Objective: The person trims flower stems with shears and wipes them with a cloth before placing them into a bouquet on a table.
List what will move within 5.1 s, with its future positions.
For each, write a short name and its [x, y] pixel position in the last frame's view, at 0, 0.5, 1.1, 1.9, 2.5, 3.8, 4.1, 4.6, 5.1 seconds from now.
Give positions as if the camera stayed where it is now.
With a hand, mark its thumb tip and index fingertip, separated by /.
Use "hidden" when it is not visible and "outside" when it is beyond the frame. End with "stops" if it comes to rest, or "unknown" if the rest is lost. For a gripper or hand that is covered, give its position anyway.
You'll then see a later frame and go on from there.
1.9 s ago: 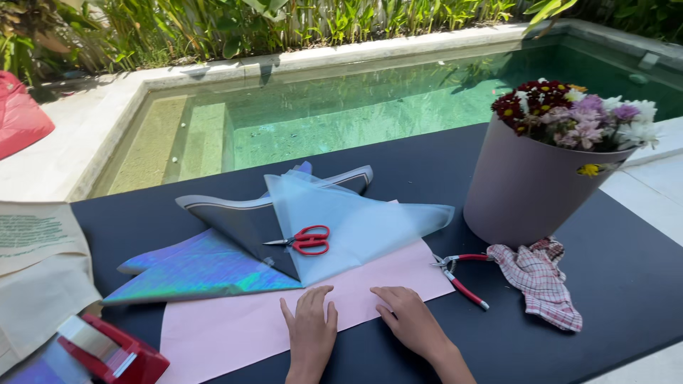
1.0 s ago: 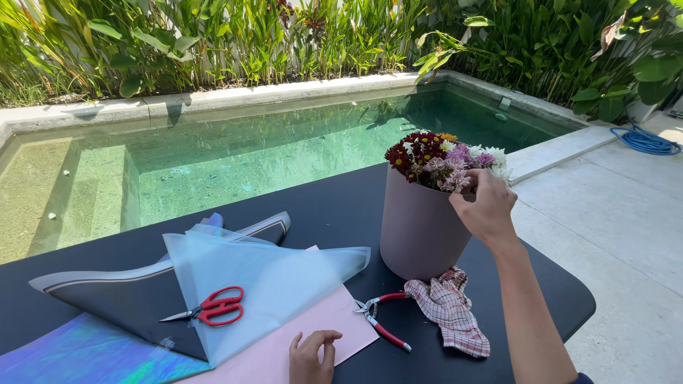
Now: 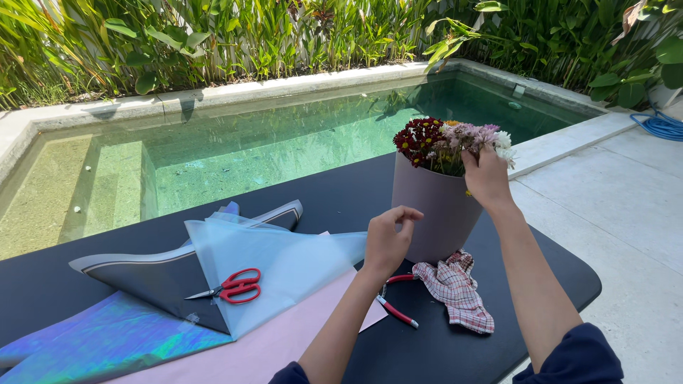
branched stem with small brownish flower heads: hidden [463, 131] [436, 124] [400, 123] [341, 151] [376, 370] outside outside outside
left hand: [407, 220]/[423, 218] [450, 171]/[433, 159] [435, 127]/[433, 124] [395, 121]/[395, 119] [313, 144]/[313, 138] outside outside outside outside
right hand: [468, 149]/[473, 164] [470, 140]/[471, 139] [442, 173]/[447, 153] [461, 165]/[463, 155] [449, 164]/[453, 161] outside outside outside outside

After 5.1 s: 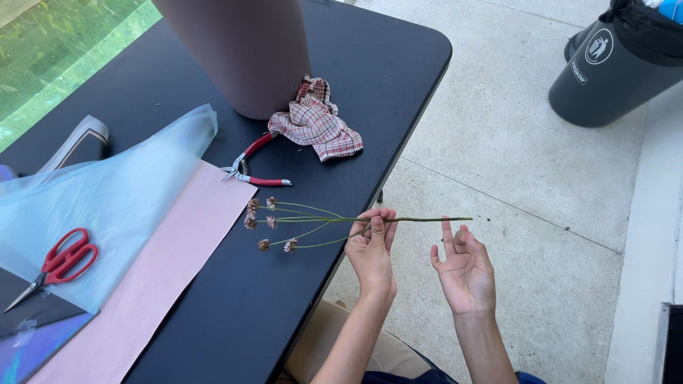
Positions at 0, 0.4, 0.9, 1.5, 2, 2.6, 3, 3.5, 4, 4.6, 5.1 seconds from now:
branched stem with small brownish flower heads: [352, 220] [354, 221] [355, 222] [267, 233] [156, 288] [164, 278] [259, 235] [322, 232] [324, 233] [332, 234] [267, 238]
red-handled pruning shears: [250, 169] [250, 169] [250, 169] [250, 169] [247, 169] [276, 195] [400, 235] [442, 258] [444, 259] [456, 256] [387, 198]
left hand: [377, 215]/[379, 212] [382, 216]/[384, 214] [379, 216]/[382, 215] [283, 223]/[288, 219] [168, 268]/[171, 261] [172, 263]/[175, 255] [275, 226]/[276, 218] [340, 228]/[341, 223] [343, 228]/[344, 223] [353, 229]/[355, 225] [283, 227]/[287, 221]
right hand: [465, 235]/[468, 230] [465, 237]/[471, 237] [464, 235]/[469, 236] [389, 209]/[394, 188] [255, 193]/[245, 140] [275, 210]/[270, 185] [396, 242]/[386, 230] [434, 260]/[426, 252] [437, 260]/[429, 254] [448, 256]/[444, 262] [378, 207]/[396, 190]

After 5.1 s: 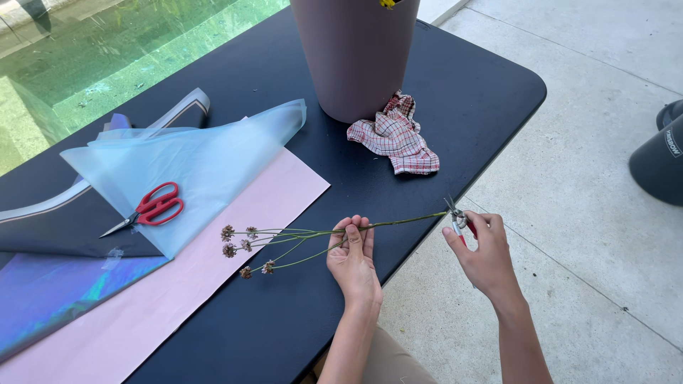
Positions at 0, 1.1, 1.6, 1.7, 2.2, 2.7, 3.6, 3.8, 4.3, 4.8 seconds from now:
branched stem with small brownish flower heads: [331, 231] [209, 260] [171, 249] [184, 244] [194, 237] [207, 231] [198, 232] [181, 235] [182, 229] [175, 229]
red-handled pruning shears: [461, 222] [359, 201] stops
red and white checked cloth: [395, 138] [398, 133] [305, 195] [284, 227] [246, 292] [262, 299] [268, 308] [267, 314] [275, 311] [292, 309]
left hand: [349, 225]/[351, 221] [222, 248]/[225, 241] [182, 243]/[188, 225] [192, 240]/[203, 222] [218, 249]/[223, 241] [218, 251]/[233, 249] [212, 248]/[227, 241] [192, 247]/[211, 235] [193, 242]/[209, 227] [189, 239]/[204, 229]
right hand: [444, 229]/[462, 218] [387, 150]/[392, 125] [319, 195]/[305, 179] [298, 207]/[275, 214] [226, 267]/[213, 277] [248, 267]/[255, 282] [252, 276]/[260, 294] [253, 281]/[255, 302] [260, 283]/[260, 300] [275, 283]/[268, 297]

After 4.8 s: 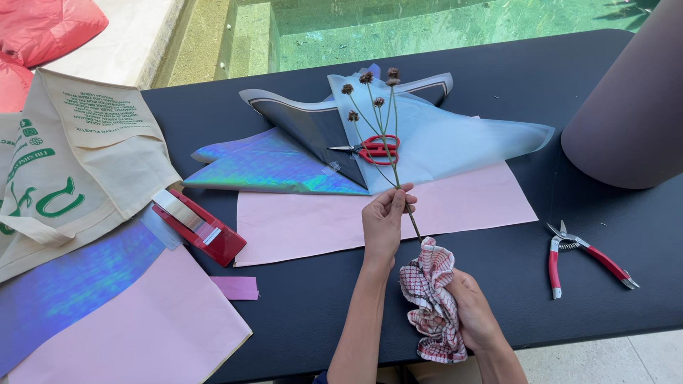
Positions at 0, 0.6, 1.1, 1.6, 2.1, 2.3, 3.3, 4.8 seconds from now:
branched stem with small brownish flower heads: [396, 177] [399, 181] [397, 175] [360, 154] [338, 127] [329, 130] stops
red and white checked cloth: [431, 299] [437, 283] [504, 249] [542, 253] stops
red-handled scissors: [370, 149] [370, 149] [370, 149] [370, 149] [370, 149] [370, 149] [362, 148] [386, 157]
left hand: [402, 191]/[413, 190] [404, 192]/[415, 192] [407, 190]/[412, 186] [368, 168]/[375, 166] [343, 175]/[340, 165] [339, 173]/[338, 162] [352, 170]/[340, 159] [370, 162]/[375, 159]
right hand: [437, 269]/[422, 275] [444, 259]/[438, 245] [494, 234]/[528, 207] [384, 213]/[384, 209] [349, 157]/[351, 155] [343, 159]/[344, 156] [364, 156]/[367, 148] [395, 165]/[392, 161]

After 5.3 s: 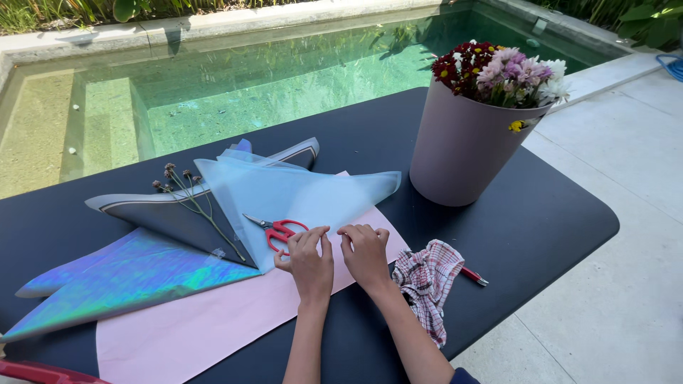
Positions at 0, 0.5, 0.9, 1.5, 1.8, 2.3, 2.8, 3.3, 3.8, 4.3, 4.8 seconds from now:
pale pink flower stem: [499, 75] [499, 75] [499, 75] [499, 75] [499, 75] [520, 63] [495, 73] [507, 45] [461, 82] [368, 158] [401, 241]
left hand: [324, 235]/[328, 229] [348, 246]/[355, 242] [369, 237]/[378, 230] [435, 183]/[444, 175] [486, 130]/[490, 113] [480, 124]/[485, 108] [489, 103]/[483, 98] [498, 69]/[498, 64] [476, 93]/[481, 88] [386, 152]/[387, 145] [413, 242]/[413, 230]
right hand: [343, 236]/[336, 235] [356, 250]/[351, 251] [399, 225]/[391, 222] [496, 144]/[492, 134] [500, 103]/[502, 101] [528, 80]/[514, 84] [502, 102]/[509, 84] [495, 114]/[499, 100] [485, 105]/[484, 101] [472, 164]/[474, 142] [490, 273]/[486, 266]

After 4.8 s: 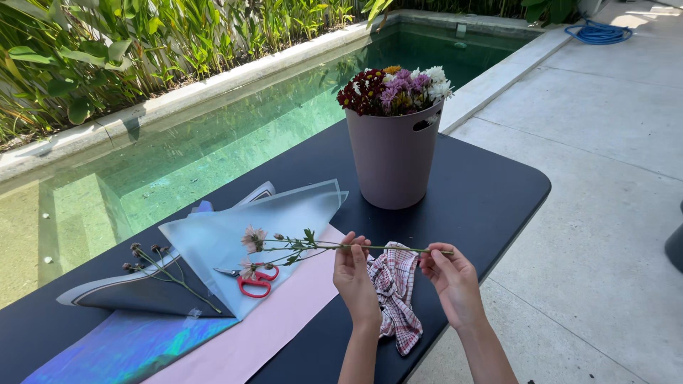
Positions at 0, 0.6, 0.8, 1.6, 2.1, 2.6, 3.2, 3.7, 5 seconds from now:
pale pink flower stem: [344, 246] [436, 275] [454, 279] [457, 284] [457, 283] [454, 282] [395, 265] [333, 264] [310, 283]
red-handled pruning shears: [426, 262] [426, 262] [426, 262] [426, 262] [426, 262] [426, 262] [426, 262] [426, 262] [428, 288]
red and white checked cloth: [395, 293] [395, 293] [395, 293] [395, 293] [395, 293] [395, 293] [395, 293] [378, 307] [367, 313]
left hand: [355, 245]/[355, 235] [449, 278]/[451, 278] [466, 284]/[470, 286] [472, 287]/[473, 290] [471, 287]/[473, 290] [469, 287]/[471, 290] [408, 265]/[410, 267] [346, 261]/[346, 261] [323, 279]/[324, 277]
right hand: [434, 254]/[429, 248] [543, 334]/[559, 331] [561, 346]/[571, 344] [556, 352]/[561, 353] [552, 350]/[555, 348] [556, 349]/[563, 351] [507, 318]/[515, 301] [374, 313]/[365, 297] [426, 287]/[413, 281]

